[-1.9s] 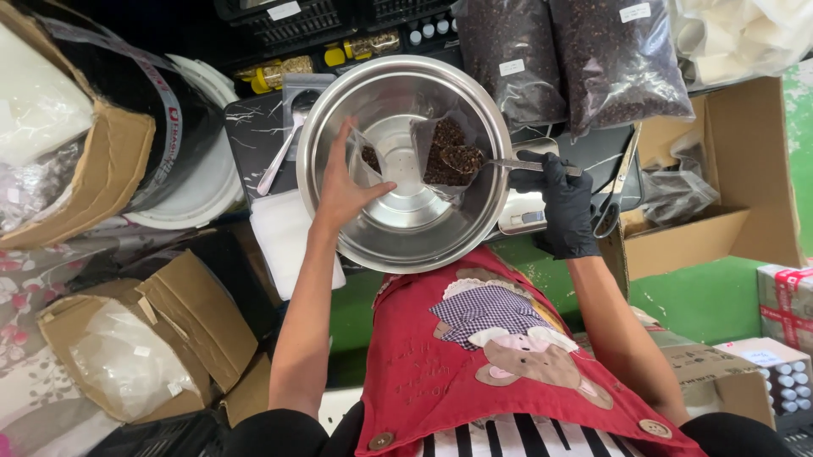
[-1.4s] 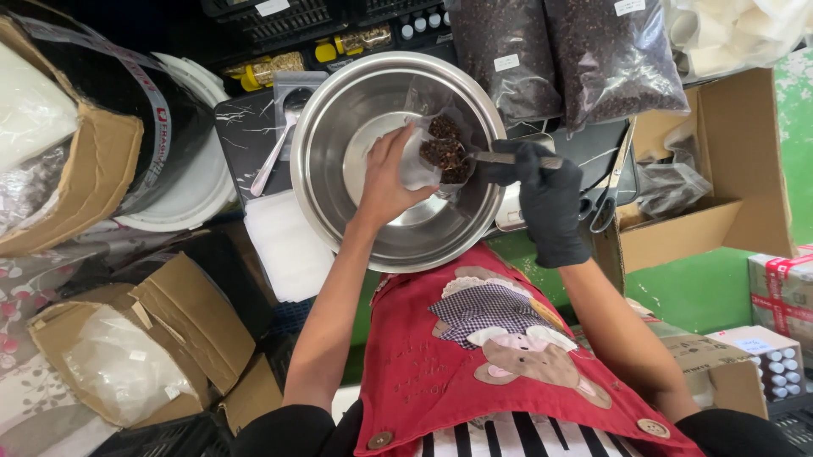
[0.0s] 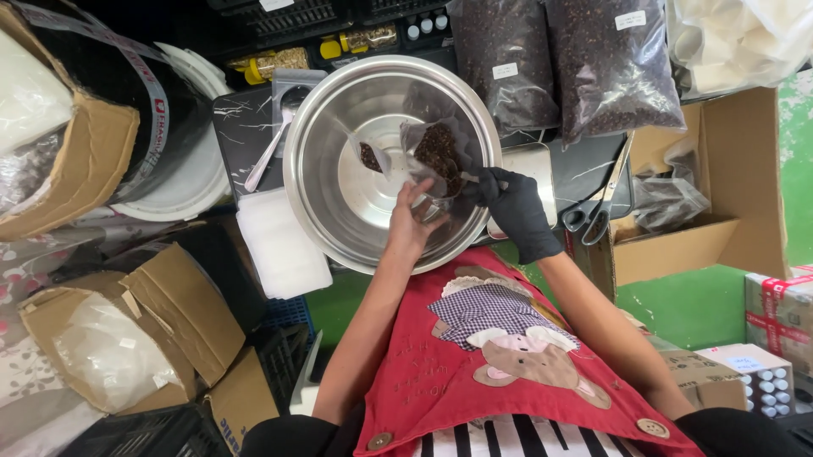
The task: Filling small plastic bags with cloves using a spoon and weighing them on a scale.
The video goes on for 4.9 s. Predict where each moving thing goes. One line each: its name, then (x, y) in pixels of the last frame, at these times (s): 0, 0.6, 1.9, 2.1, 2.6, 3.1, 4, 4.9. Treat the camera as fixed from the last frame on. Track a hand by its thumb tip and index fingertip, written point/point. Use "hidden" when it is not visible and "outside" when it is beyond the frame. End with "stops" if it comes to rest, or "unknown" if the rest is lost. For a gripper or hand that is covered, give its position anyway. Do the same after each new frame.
metal spoon: (465, 176) (460, 185) (494, 176) (482, 177) (452, 154) (467, 157) (470, 180) (438, 181)
small frosted plastic bag: (368, 154) (368, 154) (388, 152) (405, 160) (390, 157) (384, 155) (384, 155) (417, 162)
left hand: (408, 183)/(431, 179) (407, 168)/(401, 174) (405, 180)/(377, 115) (419, 196)/(401, 126) (408, 180)/(368, 119) (410, 196)/(404, 183) (403, 193)/(389, 183) (427, 190)/(394, 127)
right hand: (479, 171)/(473, 176) (460, 180)/(459, 181) (538, 178)/(520, 169) (516, 175)/(495, 168) (476, 204)/(468, 175) (471, 167)/(464, 156) (512, 179)/(496, 176) (454, 209)/(453, 198)

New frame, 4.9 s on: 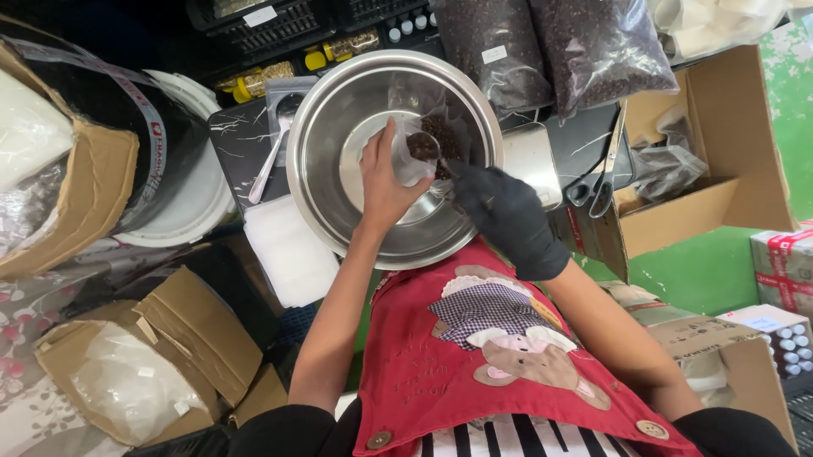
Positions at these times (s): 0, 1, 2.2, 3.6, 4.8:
metal spoon: (443, 163) (481, 166) (493, 151) hidden (741, 111)
small frosted plastic bag: (418, 150) (388, 168) (388, 168) (385, 162) (560, 159)
open clear bag of cloves: (445, 135) (440, 152) (439, 143) stops
left hand: (430, 178)/(391, 118) (437, 199)/(427, 184) (395, 209)/(363, 200) (405, 172)/(360, 137) (569, 200)/(528, 132)
right hand: (462, 188)/(460, 178) (489, 154)/(481, 163) (532, 141)/(512, 140) (503, 172)/(495, 156) (799, 110)/(766, 123)

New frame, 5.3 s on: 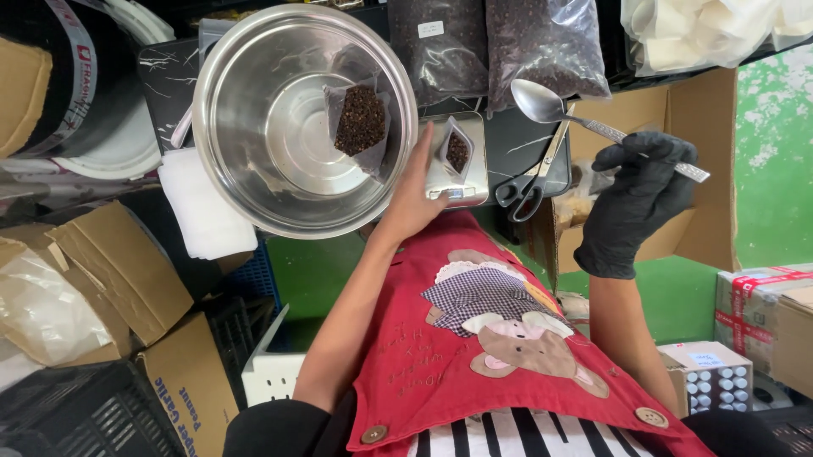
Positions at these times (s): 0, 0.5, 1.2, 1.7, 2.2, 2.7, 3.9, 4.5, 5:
metal spoon: (600, 127) (579, 135) (358, 164) (297, 185) (370, 156) (350, 153) (557, 117) (605, 118) (545, 137)
small frosted plastic bag: (455, 151) (453, 159) (290, 161) (282, 167) (272, 150) (280, 143) (445, 169) (461, 157) (461, 157)
left hand: (447, 194)/(430, 122) (473, 187)/(443, 107) (293, 193)/(286, 108) (283, 198)/(288, 117) (269, 173)/(261, 90) (281, 171)/(266, 85) (461, 188)/(453, 120) (421, 199)/(394, 131) (433, 211)/(425, 176)
right hand: (674, 148)/(636, 149) (662, 170)/(615, 160) (404, 153)/(380, 165) (327, 176)/(314, 207) (441, 162)/(406, 159) (405, 146)/(385, 156) (602, 156)/(579, 142) (664, 158)/(633, 143) (613, 143)/(575, 144)

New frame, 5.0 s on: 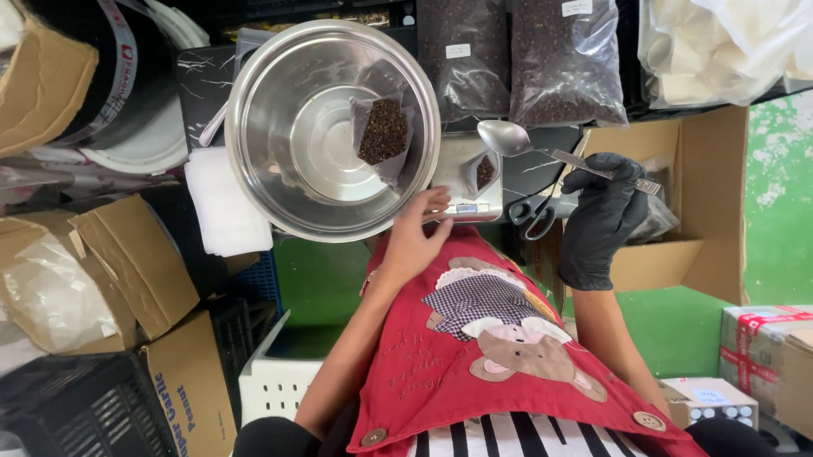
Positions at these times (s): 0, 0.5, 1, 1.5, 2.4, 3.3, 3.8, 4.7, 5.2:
metal spoon: (567, 157) (629, 173) (612, 176) (420, 148) (407, 135) (421, 104) (425, 95) (336, 61) (387, 179)
small frosted plastic bag: (481, 171) (485, 172) (489, 169) (293, 139) (325, 119) (263, 143) (217, 160) (201, 131) (283, 162)
left hand: (451, 222)/(445, 188) (497, 214)/(480, 144) (479, 202)/(503, 137) (339, 180)/(284, 94) (349, 147)/(312, 87) (298, 156)/(247, 115) (262, 178)/(211, 125) (189, 143)/(268, 96) (248, 163)/(352, 130)
right hand: (633, 167)/(595, 165) (703, 206)/(661, 193) (680, 209)/(641, 198) (436, 153)/(426, 147) (442, 173)/(432, 151) (351, 81)/(353, 76) (368, 91)/(365, 99) (286, 76)/(273, 26) (309, 150)/(313, 58)

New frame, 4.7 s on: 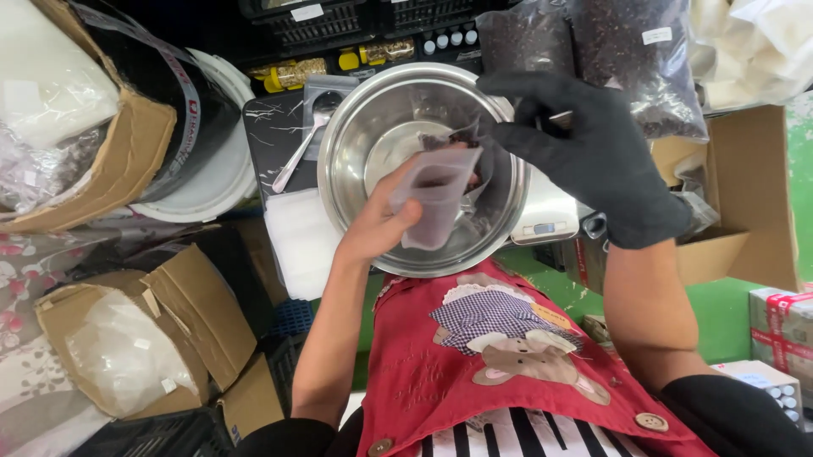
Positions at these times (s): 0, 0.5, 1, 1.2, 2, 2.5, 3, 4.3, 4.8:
metal spoon: (559, 116) (703, 233) (750, 251) (683, 248) (708, 210) (762, 222) hidden (653, 175) (628, 174)
small frosted plastic bag: (436, 194) (514, 214) (548, 243) (554, 246) (554, 225) (554, 208) (557, 211) (550, 214) (542, 197)
left hand: (418, 206)/(458, 149) (489, 221)/(539, 173) (503, 246)/(587, 209) (534, 273)/(589, 202) (492, 252)/(533, 190) (537, 212)/(591, 167) (552, 227)/(555, 178) (534, 188)/(559, 191) (568, 181)/(560, 180)
right hand: (495, 131)/(486, 87) (571, 205)/(627, 126) (618, 230)/(672, 135) (606, 243)/(641, 130) (608, 237)/(602, 227) (638, 184)/(716, 87) (574, 209)/(612, 109) (575, 185)/(631, 200) (563, 173)/(575, 164)

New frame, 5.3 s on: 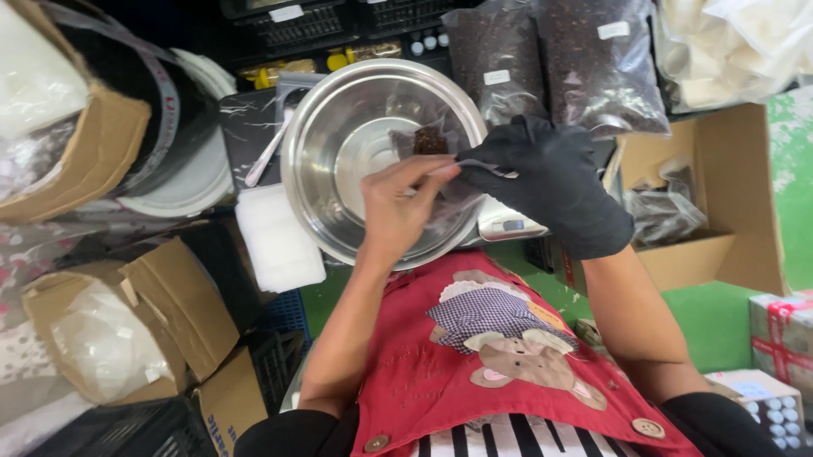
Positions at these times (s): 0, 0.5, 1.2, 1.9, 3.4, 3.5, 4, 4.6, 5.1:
metal spoon: (508, 174) (439, 146) (639, 282) (663, 243) (547, 216) (533, 209) (550, 165) hidden hidden
small frosted plastic bag: (455, 188) (354, 221) (594, 241) hidden hidden hidden hidden hidden hidden
small frosted plastic bag: hidden hidden (245, 216) (362, 136) (428, 162) (431, 156) (396, 118) (404, 110) (451, 147)
left hand: (452, 165)/(459, 164) (313, 183)/(325, 181) (240, 213)/(241, 222) (329, 149)/(318, 154) (432, 224)/(422, 223) (430, 212)/(429, 214) (423, 184)/(421, 203) (440, 179)/(456, 137) (393, 150)/(375, 155)
right hand: (461, 169)/(469, 159) (353, 203)/(350, 187) (628, 249)/(631, 289) (638, 227)/(639, 225) (441, 234)/(461, 231) (442, 210)/(460, 220) (442, 152)/(450, 130) (463, 177)/(469, 170) (485, 138)/(494, 167)

